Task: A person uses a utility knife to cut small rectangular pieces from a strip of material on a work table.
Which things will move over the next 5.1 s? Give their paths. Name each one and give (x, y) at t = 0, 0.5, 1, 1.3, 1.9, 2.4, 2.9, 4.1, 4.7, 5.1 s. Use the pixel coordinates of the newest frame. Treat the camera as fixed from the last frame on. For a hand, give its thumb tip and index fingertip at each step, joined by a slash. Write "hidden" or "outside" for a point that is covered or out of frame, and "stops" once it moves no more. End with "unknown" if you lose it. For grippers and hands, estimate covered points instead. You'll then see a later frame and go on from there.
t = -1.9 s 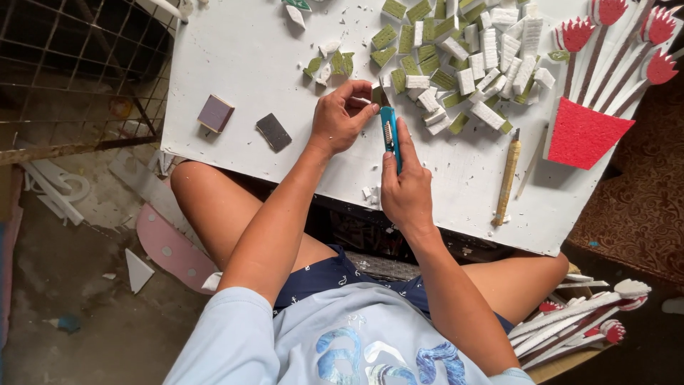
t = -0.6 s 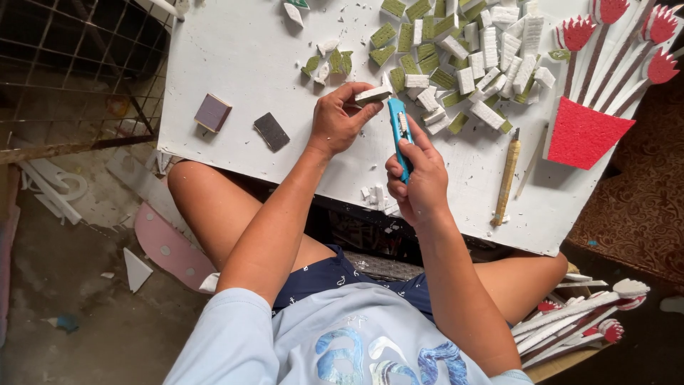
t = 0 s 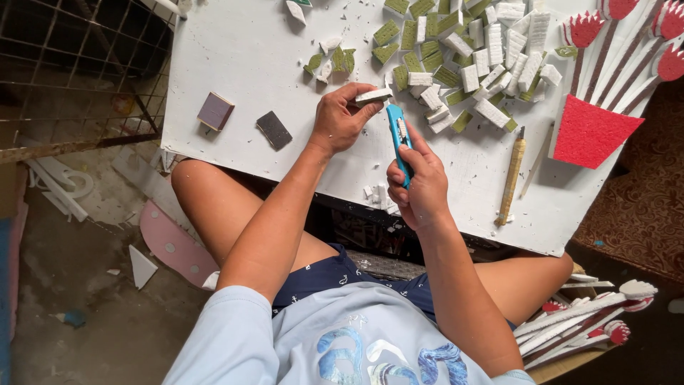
blue utility knife: (399, 134) (393, 134) (393, 129) (390, 127) (408, 137) (398, 136) (393, 136) (386, 132) (384, 128) (394, 127)
left hand: (383, 102)/(379, 93) (382, 107)/(379, 97) (379, 98)/(375, 90) (379, 104)/(375, 96) (385, 107)/(377, 97) (378, 97)/(373, 86) (378, 97)/(375, 89) (377, 95)/(376, 91) (375, 98)/(374, 92) (372, 97)/(371, 81)
right hand: (403, 149)/(403, 121) (397, 149)/(398, 122) (399, 145)/(397, 119) (395, 142)/(395, 116) (410, 151)/(417, 118) (403, 149)/(405, 119) (395, 148)/(399, 119) (387, 145)/(392, 117) (385, 140)/(391, 112) (397, 141)/(403, 113)

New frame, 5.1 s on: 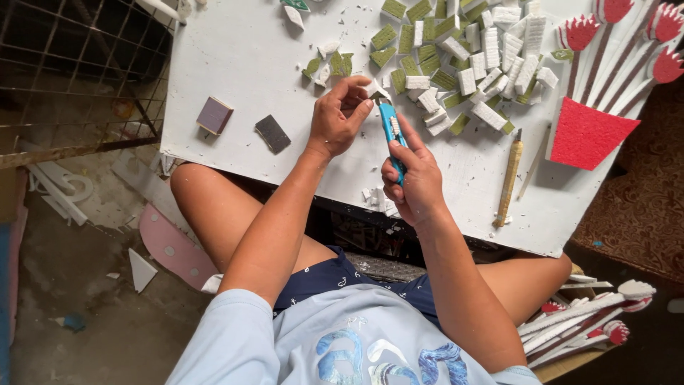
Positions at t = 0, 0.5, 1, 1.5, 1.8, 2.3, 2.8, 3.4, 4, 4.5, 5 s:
blue utility knife: (391, 129) (406, 134) (381, 123) (380, 122) (378, 119) (390, 121) (388, 71) (448, 152) (444, 142) (448, 144) (488, 152)
green and white foam piece: (376, 91) (375, 95) (376, 94) (376, 95) (375, 95) (373, 96) (375, 102) (377, 86) (384, 166) (341, 55) (341, 55)
left hand: (370, 100)/(368, 85) (364, 96)/(363, 89) (366, 96)/(364, 91) (366, 98)/(364, 93) (367, 98)/(364, 92) (366, 95)/(363, 88) (366, 100)/(368, 91) (370, 100)/(368, 90) (377, 172)/(378, 164) (357, 86)/(353, 61) (494, 116)/(499, 113)
right hand: (395, 143)/(400, 115) (405, 153)/(415, 116) (392, 164)/(384, 120) (391, 162)/(382, 116) (389, 158)/(380, 113) (395, 154)/(395, 108) (379, 90)/(383, 77) (437, 155)/(444, 151) (438, 152)/(446, 147) (442, 153)/(449, 150) (476, 156)/(481, 152)

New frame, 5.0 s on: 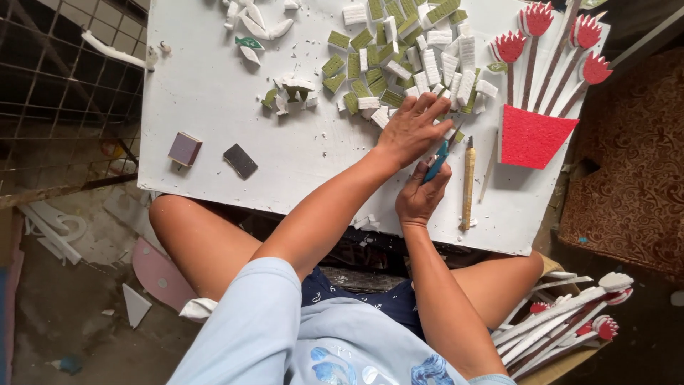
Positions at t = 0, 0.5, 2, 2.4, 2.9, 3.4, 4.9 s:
blue utility knife: (437, 161) (425, 157) (357, 126) (353, 152) (348, 150) (347, 144) (347, 142)
green and white foam piece: (440, 127) (337, 128) (338, 120) (339, 119) (340, 119) (340, 121) (338, 125)
left hand: (444, 128)/(446, 125) (336, 126)/(332, 113) (340, 129)/(331, 113) (340, 126)/(334, 115) (340, 127)/(335, 119) (340, 128)/(336, 123) (339, 129)/(335, 124)
right hand: (427, 166)/(432, 162) (416, 162)/(421, 157) (352, 142)/(353, 120) (358, 172)/(356, 140) (357, 176)/(348, 141) (359, 176)/(347, 139) (356, 170)/(347, 136)

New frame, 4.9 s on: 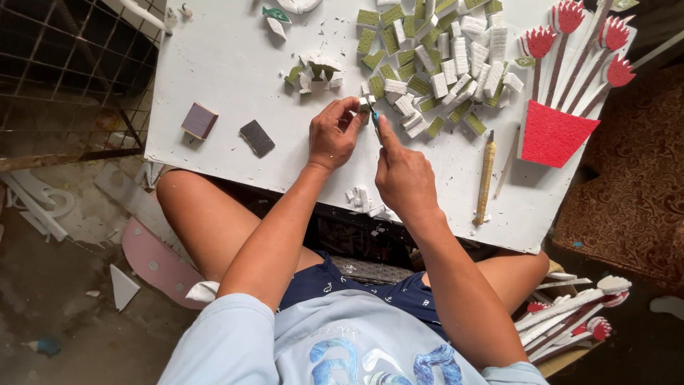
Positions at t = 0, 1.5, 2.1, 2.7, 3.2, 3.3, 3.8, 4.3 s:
blue utility knife: (377, 124) (377, 135) (374, 136) (372, 137) (370, 136) (370, 136) (382, 146) (379, 146)
left hand: (365, 111)/(362, 107) (363, 109)/(360, 103) (362, 109)/(358, 104) (361, 110)/(358, 104) (358, 112)/(353, 103) (358, 112)/(352, 102) stops
right hand: (384, 154)/(378, 118) (383, 163)/(379, 126) (381, 165)/(377, 126) (377, 162)/(374, 126) (375, 162)/(371, 126) (375, 162)/(372, 126) (384, 160)/(387, 132) (381, 157)/(383, 132)

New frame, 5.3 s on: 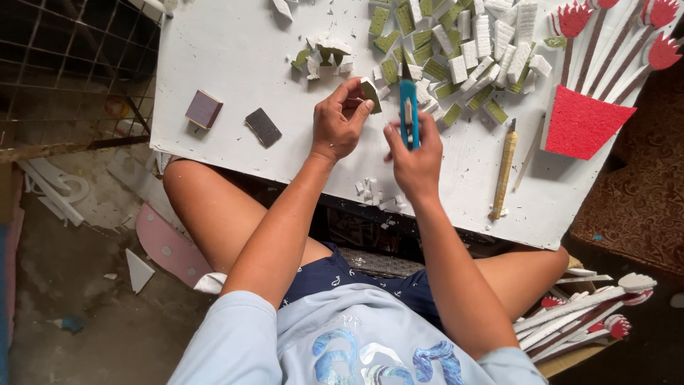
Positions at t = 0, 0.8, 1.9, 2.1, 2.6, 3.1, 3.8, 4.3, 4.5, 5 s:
blue utility knife: (409, 111) (403, 192) (392, 132) (392, 132) (393, 133) (397, 131) (393, 141) (394, 132) stops
left hand: (369, 99)/(365, 83) (372, 99)/(369, 83) (373, 101)/(372, 87) (373, 102)/(372, 89) (375, 105)/(376, 92) (380, 103)/(374, 89) (380, 105)/(377, 98) (378, 101)/(370, 91) stops
right hand: (388, 127)/(401, 112) (390, 209)/(402, 192) (391, 149)/(397, 113) (396, 152)/(400, 114) (395, 151)/(399, 115) (401, 141)/(403, 116) (396, 153)/(398, 127) (399, 141)/(397, 117) stops

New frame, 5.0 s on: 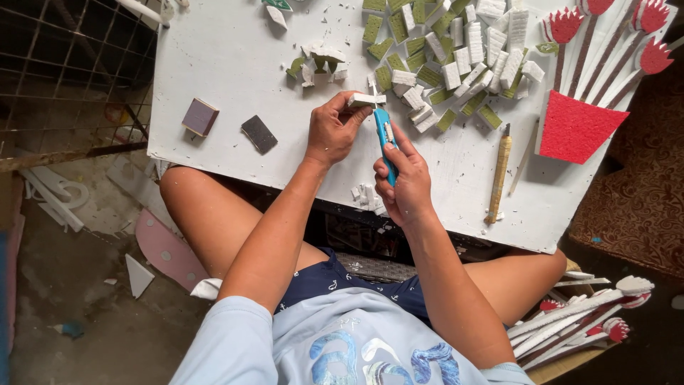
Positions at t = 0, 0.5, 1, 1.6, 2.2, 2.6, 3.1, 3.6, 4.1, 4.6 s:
blue utility knife: (385, 136) (383, 141) (381, 136) (376, 134) (375, 134) (383, 138) (378, 135) (374, 132) (372, 122) (408, 98)
left hand: (370, 106)/(367, 99) (371, 105)/(368, 98) (370, 104)/(367, 98) (368, 107)/(367, 100) (367, 112)/(368, 102) (361, 100)/(359, 95) (360, 99)/(357, 95) (359, 101)/(357, 97) (359, 100)/(357, 99) (357, 99)/(356, 84)
right hand: (388, 146)/(391, 121) (386, 152)/(389, 126) (384, 147)/(387, 123) (379, 147)/(382, 122) (378, 145)/(381, 120) (388, 148)/(389, 124) (387, 164)/(384, 127) (383, 160)/(376, 121) (382, 153)/(374, 115) (396, 117)/(402, 99)

